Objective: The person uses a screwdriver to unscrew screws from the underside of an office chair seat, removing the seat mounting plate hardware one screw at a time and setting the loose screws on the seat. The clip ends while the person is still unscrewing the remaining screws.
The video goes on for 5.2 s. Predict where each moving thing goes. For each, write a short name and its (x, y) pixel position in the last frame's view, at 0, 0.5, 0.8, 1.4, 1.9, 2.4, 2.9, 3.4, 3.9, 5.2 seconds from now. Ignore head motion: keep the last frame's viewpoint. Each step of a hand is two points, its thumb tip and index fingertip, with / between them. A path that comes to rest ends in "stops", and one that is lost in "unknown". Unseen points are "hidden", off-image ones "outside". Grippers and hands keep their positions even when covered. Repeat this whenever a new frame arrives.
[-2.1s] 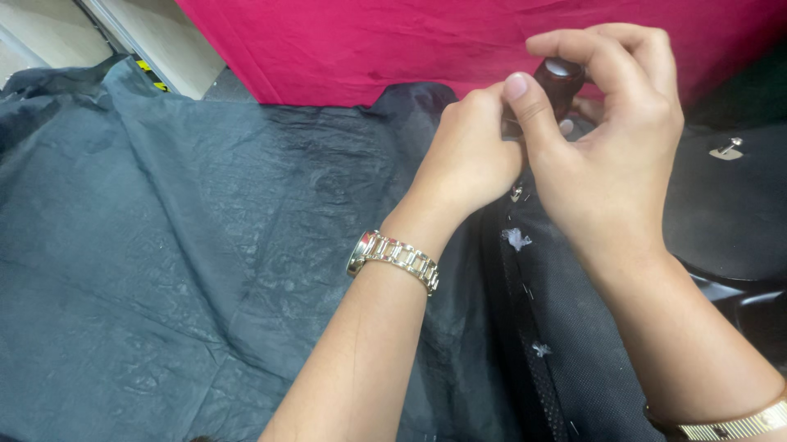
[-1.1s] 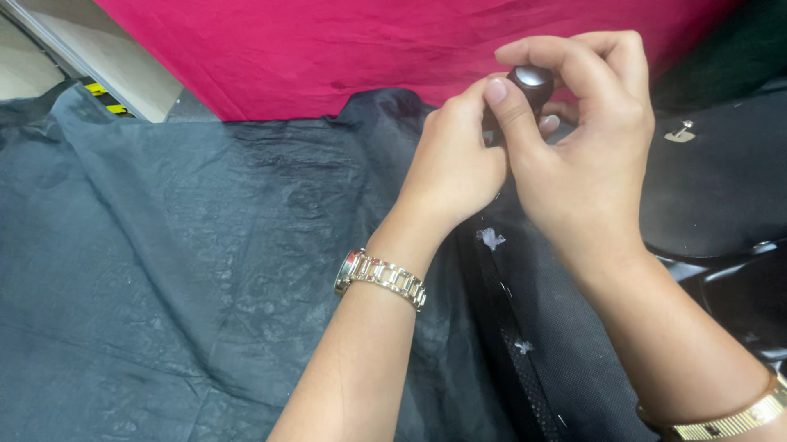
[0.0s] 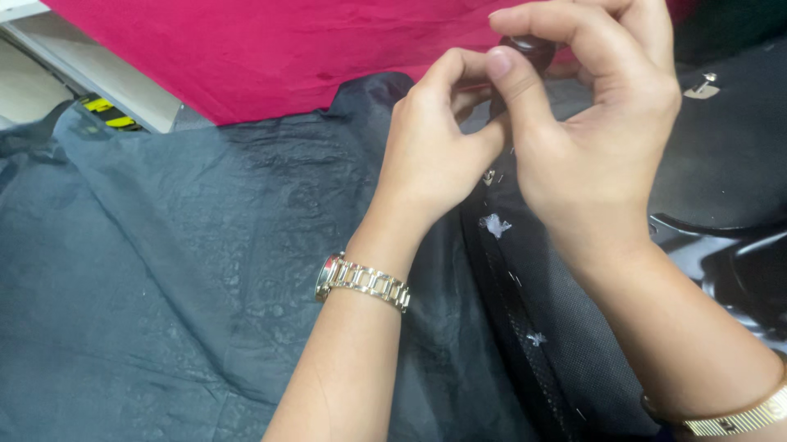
dark-handled screwdriver: (519, 69) (507, 78) (502, 63) (511, 66) (501, 65) (505, 60) (502, 44) (513, 48) (508, 57) (504, 54)
left hand: (513, 111)/(496, 70) (517, 104)/(509, 64) (513, 95)/(501, 47) (513, 105)/(498, 60) (521, 96)/(501, 67) (526, 78)/(490, 69) (541, 71)/(514, 35) (531, 88)/(518, 43) (524, 86)/(513, 38) (516, 79)/(503, 31)
right hand: (510, 67)/(508, 40) (490, 70)/(490, 45) (512, 48)/(499, 15) (473, 47)/(488, 23) (488, 68)/(487, 33) (492, 78)/(490, 51) (495, 77)/(496, 46) (499, 63)/(519, 15) (504, 45)/(505, 3) (492, 58)/(500, 42)

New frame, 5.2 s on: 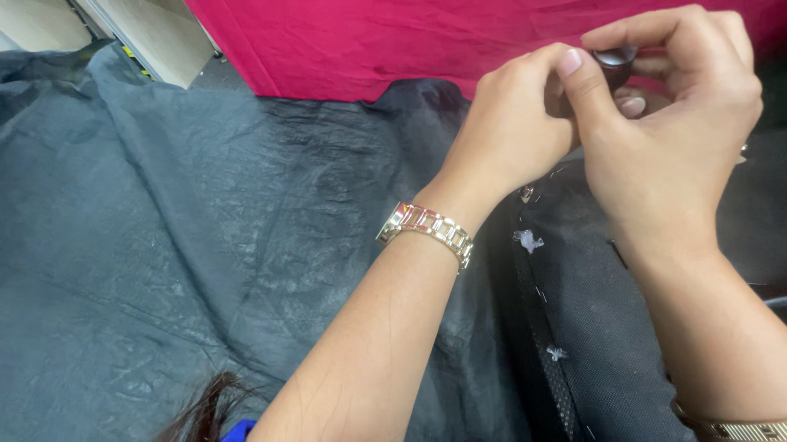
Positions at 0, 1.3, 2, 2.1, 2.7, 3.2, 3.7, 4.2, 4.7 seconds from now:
dark-handled screwdriver: (595, 81) (604, 74) (591, 78) (593, 76) (597, 83) (627, 70) (639, 93) (630, 74) (653, 72)
left hand: (596, 107)/(588, 60) (592, 95)/(593, 59) (612, 101)/(597, 61) (615, 101)/(599, 49) (611, 116)/(595, 79) (615, 101)/(614, 41) (614, 121)/(629, 93) (632, 108)/(652, 66) (649, 98)/(654, 67)
right hand: (591, 82)/(606, 68) (611, 81)/(612, 52) (620, 72)/(626, 58) (631, 61)/(631, 52) (624, 84)/(627, 64) (622, 62)/(638, 42) (640, 80)/(657, 56) (666, 72)/(669, 40) (680, 63)/(691, 18)

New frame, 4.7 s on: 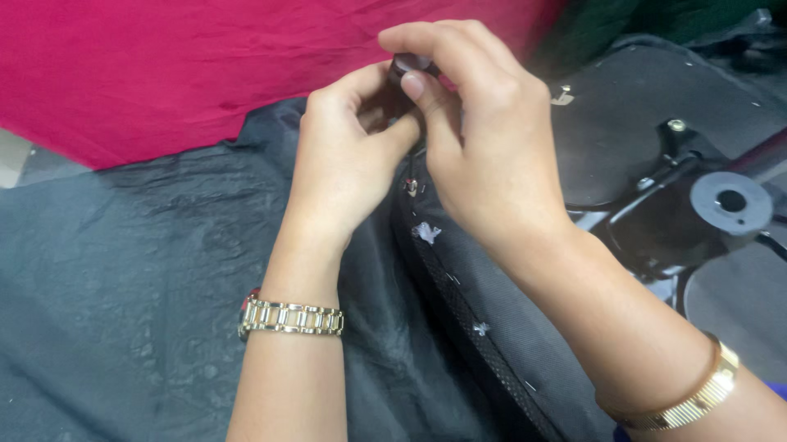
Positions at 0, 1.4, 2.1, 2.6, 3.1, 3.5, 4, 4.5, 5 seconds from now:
dark-handled screwdriver: (407, 83) (446, 80) (453, 79) (430, 79) (439, 69) (432, 62) (426, 61) (429, 58) (433, 61)
left hand: (427, 102)/(424, 70) (461, 109)/(443, 71) (454, 109)/(438, 72) (454, 90)/(437, 55) (452, 106)/(433, 70) (447, 99)/(436, 68) (447, 90)/(432, 56) (449, 94)/(426, 53) (456, 108)/(429, 74)
right hand: (410, 77)/(390, 36) (436, 76)/(432, 34) (430, 85)/(444, 32) (418, 77)/(417, 31) (425, 65)/(420, 17) (418, 54)/(407, 14) (407, 64)/(396, 12) (428, 52)/(415, 11) (412, 53)/(412, 14)

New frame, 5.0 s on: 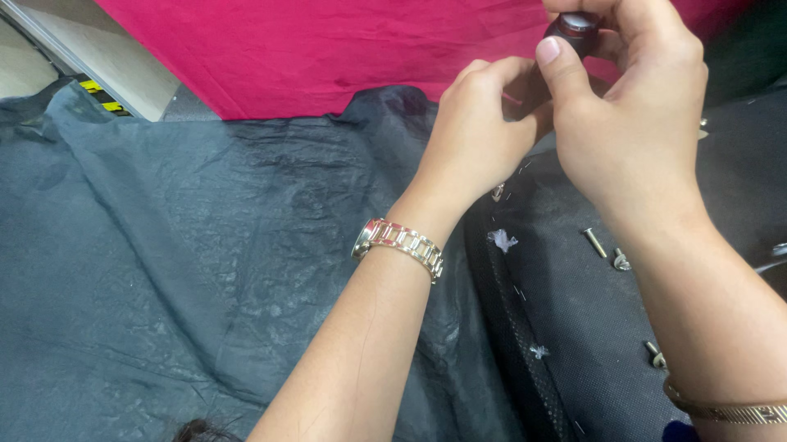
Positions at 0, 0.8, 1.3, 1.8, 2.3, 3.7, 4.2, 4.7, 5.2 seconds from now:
dark-handled screwdriver: (553, 59) (545, 66) (537, 69) (532, 57) (533, 62) (526, 53) (529, 58) (530, 65) (529, 58)
left hand: (558, 107)/(538, 74) (532, 102)/(533, 66) (544, 106)/(534, 65) (545, 86)/(533, 39) (543, 88)/(530, 53) (539, 95)/(523, 58) (544, 94)/(528, 73) (559, 95)/(525, 67) (553, 93)/(529, 60)
right hand: (545, 45)/(556, 11) (521, 57)/(529, 23) (528, 48)/(532, 19) (536, 50)/(538, 9) (534, 58)/(536, 15) (513, 54)/(525, 8) (509, 68)/(522, 10) (504, 71)/(512, 21) (513, 59)/(517, 31)

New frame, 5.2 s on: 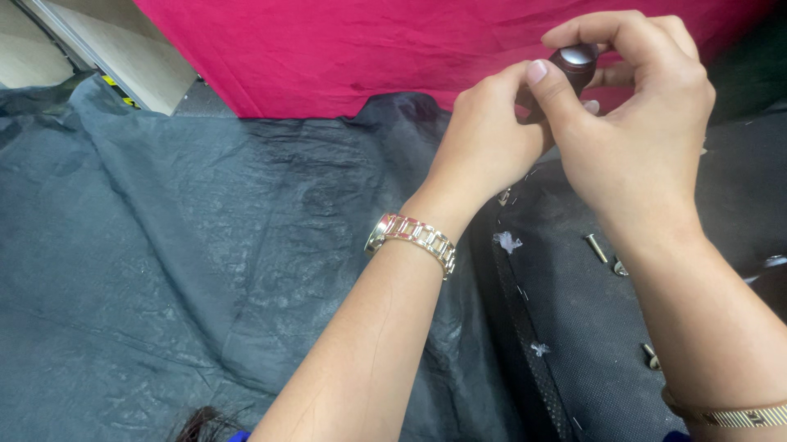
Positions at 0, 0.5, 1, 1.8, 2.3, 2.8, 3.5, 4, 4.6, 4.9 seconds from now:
dark-handled screwdriver: (564, 76) (564, 78) (574, 80) (574, 70) (571, 78) (583, 80) (564, 78) stops
left hand: (583, 111)/(559, 78) (568, 114)/(561, 74) (573, 120)/(560, 84) (576, 108)/(563, 70) (574, 108)/(565, 75) (570, 112)/(550, 83) (560, 108)/(555, 74) (557, 107)/(549, 74) (560, 104)/(549, 72) (567, 106)/(551, 78)
right hand: (552, 77)/(559, 51) (564, 76)/(566, 48) (556, 70)/(574, 51) (572, 67)/(582, 32) (560, 64)/(573, 33) (569, 81)/(582, 59) (547, 72)/(562, 44) (560, 83)/(563, 44) (561, 82)/(570, 43) (562, 83)/(578, 41)

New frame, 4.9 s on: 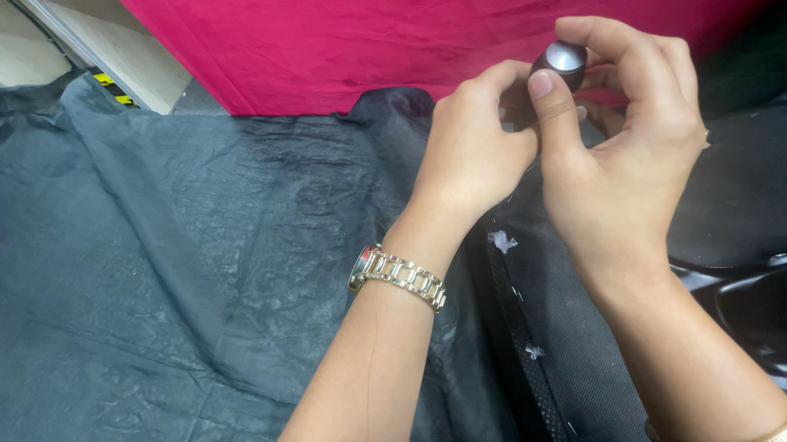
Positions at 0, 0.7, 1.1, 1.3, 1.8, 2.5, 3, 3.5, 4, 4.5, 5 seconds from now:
left hand: (562, 110)/(545, 78) (562, 105)/(545, 50) (558, 109)/(549, 71) (556, 102)/(545, 69) (560, 107)/(551, 74) (568, 94)/(551, 62) (569, 105)/(552, 57) (576, 101)/(557, 60) (569, 102)/(552, 56) (565, 90)/(550, 51) (550, 104)/(543, 61)
right hand: (551, 88)/(567, 43) (573, 65)/(572, 32) (547, 72)/(556, 36) (546, 78)/(556, 43) (550, 86)/(555, 62) (550, 85)/(553, 65) (553, 86)/(564, 48) (547, 78)/(563, 45) (549, 86)/(556, 53) (550, 79)/(554, 56) (545, 81)/(548, 40)

